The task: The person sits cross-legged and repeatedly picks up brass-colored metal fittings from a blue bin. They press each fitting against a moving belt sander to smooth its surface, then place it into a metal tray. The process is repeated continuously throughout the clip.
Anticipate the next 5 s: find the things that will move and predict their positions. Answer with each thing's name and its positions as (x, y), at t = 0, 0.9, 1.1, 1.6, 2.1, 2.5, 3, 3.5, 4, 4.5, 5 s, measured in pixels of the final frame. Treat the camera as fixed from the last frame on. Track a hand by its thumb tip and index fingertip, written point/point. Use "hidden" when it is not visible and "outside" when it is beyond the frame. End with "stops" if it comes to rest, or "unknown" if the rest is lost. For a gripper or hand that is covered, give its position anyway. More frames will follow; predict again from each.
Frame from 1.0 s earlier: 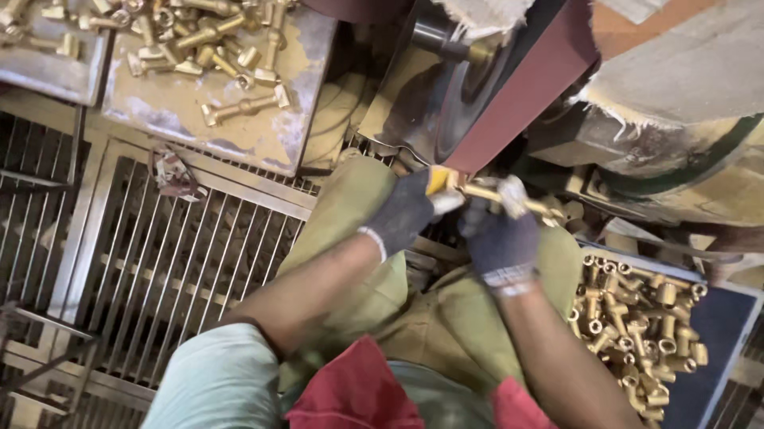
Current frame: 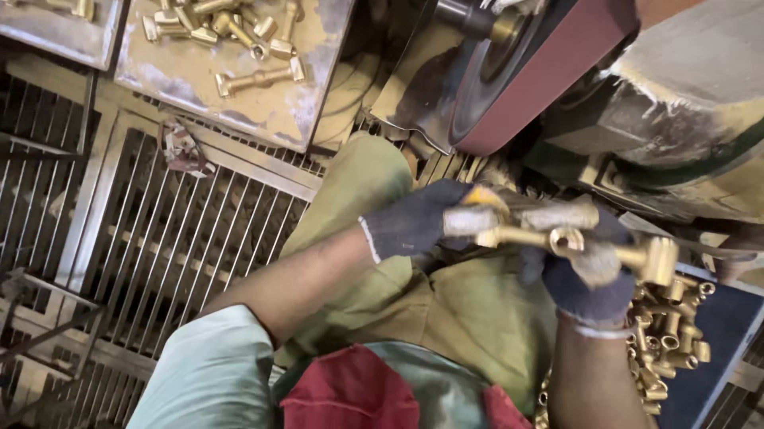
brass pipe fitting: (568, 242) (511, 161) (503, 164) (552, 251) (476, 287) (460, 198) (458, 182) (454, 196) stops
left hand: (493, 225)/(503, 218) (469, 161)/(469, 161) (468, 160)/(468, 158) (479, 287)/(489, 227) (473, 272)/(491, 241) (476, 174)/(483, 166) (455, 164)/(460, 166) (464, 168)/(467, 160) (451, 163)/(455, 162) (457, 162)/(461, 158) (464, 163)/(466, 164)
right hand: (542, 229)/(527, 213) (524, 137)/(508, 148) (518, 143)/(499, 149) (579, 255)/(541, 226) (443, 287)/(452, 260) (433, 209)/(446, 188) (442, 192)/(435, 180) (435, 203)/(440, 178) (431, 203)/(430, 190) (434, 205)/(436, 185) (436, 198)/(436, 187)

